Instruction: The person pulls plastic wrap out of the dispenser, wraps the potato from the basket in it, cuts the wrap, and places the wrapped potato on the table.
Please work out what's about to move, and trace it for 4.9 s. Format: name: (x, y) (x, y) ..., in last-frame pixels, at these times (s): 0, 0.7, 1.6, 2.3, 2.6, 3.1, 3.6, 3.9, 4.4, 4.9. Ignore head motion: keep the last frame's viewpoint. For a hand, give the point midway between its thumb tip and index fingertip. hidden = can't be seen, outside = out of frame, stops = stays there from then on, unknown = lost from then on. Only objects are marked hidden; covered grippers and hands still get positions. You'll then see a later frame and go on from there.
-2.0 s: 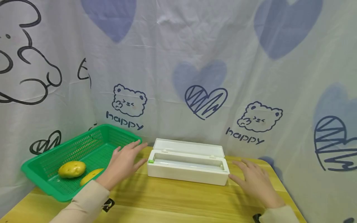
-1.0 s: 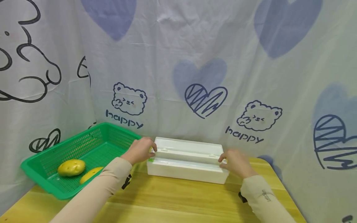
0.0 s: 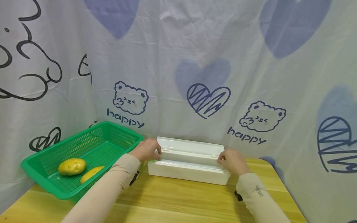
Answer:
left hand: (161, 156) (162, 155) (161, 154) (160, 151) (161, 151) (159, 150) (159, 149) (159, 149) (159, 147) (160, 144)
right hand: (215, 159) (217, 157) (217, 156) (219, 159) (219, 160) (219, 160) (219, 158) (219, 157) (219, 155) (220, 152)

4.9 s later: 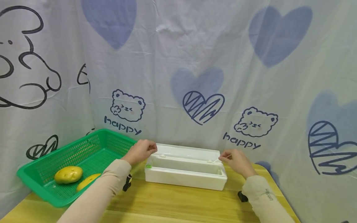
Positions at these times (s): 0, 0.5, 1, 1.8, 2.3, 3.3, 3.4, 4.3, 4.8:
clear plastic wrap sheet: (187, 162) (187, 160) (188, 158) (188, 157) (188, 155) (189, 151) (189, 150) (189, 147) (190, 145)
left hand: (157, 150) (157, 147) (157, 144) (157, 140) (157, 136) (158, 129) (158, 128) (157, 122) (158, 118)
right hand: (216, 157) (217, 155) (218, 152) (220, 149) (221, 146) (223, 137) (224, 137) (224, 131) (226, 126)

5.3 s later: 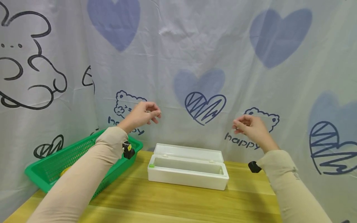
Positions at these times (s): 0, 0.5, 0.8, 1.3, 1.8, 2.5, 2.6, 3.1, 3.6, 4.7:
clear plastic wrap sheet: (192, 142) (194, 139) (194, 138) (194, 137) (195, 136) (195, 142) (195, 144) (196, 158) (193, 186) (188, 206)
left hand: (160, 114) (162, 107) (162, 104) (162, 102) (162, 101) (155, 114) (154, 117) (149, 149) (144, 200) outside
right hand: (229, 122) (232, 116) (233, 113) (234, 112) (235, 111) (240, 123) (242, 127) (251, 159) (247, 206) outside

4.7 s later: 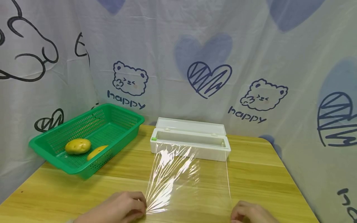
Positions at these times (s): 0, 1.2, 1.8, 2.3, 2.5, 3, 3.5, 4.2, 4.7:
left hand: (146, 211) (144, 211) (146, 213) (147, 210) (145, 208) (138, 185) (132, 167) (119, 149) (104, 139)
right hand: (227, 215) (226, 219) (226, 221) (226, 218) (225, 217) (219, 210) (218, 198) (220, 185) (223, 183)

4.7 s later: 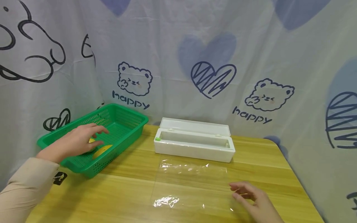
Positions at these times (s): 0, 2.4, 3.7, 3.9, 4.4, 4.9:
yellow potato: (91, 141) hidden (95, 142) (95, 139) (95, 133) (107, 128)

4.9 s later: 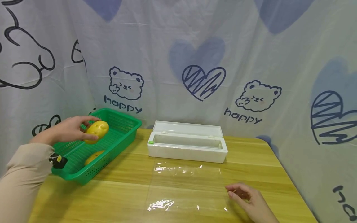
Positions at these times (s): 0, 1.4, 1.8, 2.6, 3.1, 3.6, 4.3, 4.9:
yellow potato: (96, 132) (158, 156) (172, 168) (189, 183) stops
left hand: (104, 128) (161, 154) (174, 166) (189, 179) (190, 179) (191, 180) (150, 207) (147, 205)

